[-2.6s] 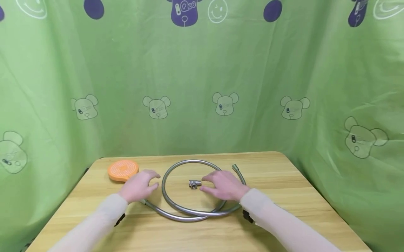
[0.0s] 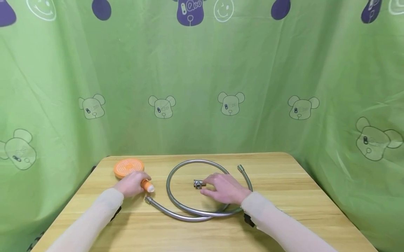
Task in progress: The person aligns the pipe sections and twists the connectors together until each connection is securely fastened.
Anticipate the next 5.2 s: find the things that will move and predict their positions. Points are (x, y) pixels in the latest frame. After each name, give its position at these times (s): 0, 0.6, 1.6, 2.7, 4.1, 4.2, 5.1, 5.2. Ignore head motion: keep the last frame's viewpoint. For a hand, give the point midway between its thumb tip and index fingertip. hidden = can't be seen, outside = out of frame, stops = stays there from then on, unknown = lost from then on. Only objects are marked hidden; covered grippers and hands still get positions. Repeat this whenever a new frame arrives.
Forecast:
left hand: (158, 184) (160, 185) (159, 184) (158, 183) (149, 173) (150, 172) stops
right hand: (211, 186) (210, 187) (198, 186) (188, 188) (186, 189) stops

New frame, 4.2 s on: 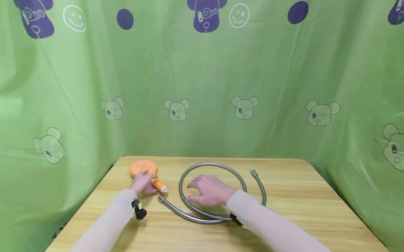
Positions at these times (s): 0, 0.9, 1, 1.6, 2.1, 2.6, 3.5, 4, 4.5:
right hand: (197, 191) (197, 191) (197, 191) (188, 198) (185, 204) (180, 207) (181, 207) (182, 205) (180, 202)

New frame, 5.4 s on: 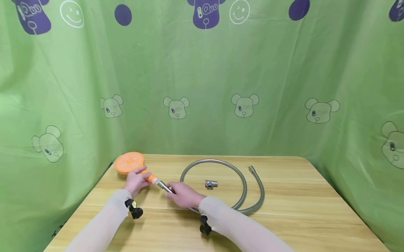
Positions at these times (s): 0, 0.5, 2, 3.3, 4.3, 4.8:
right hand: (176, 192) (175, 191) (172, 187) stops

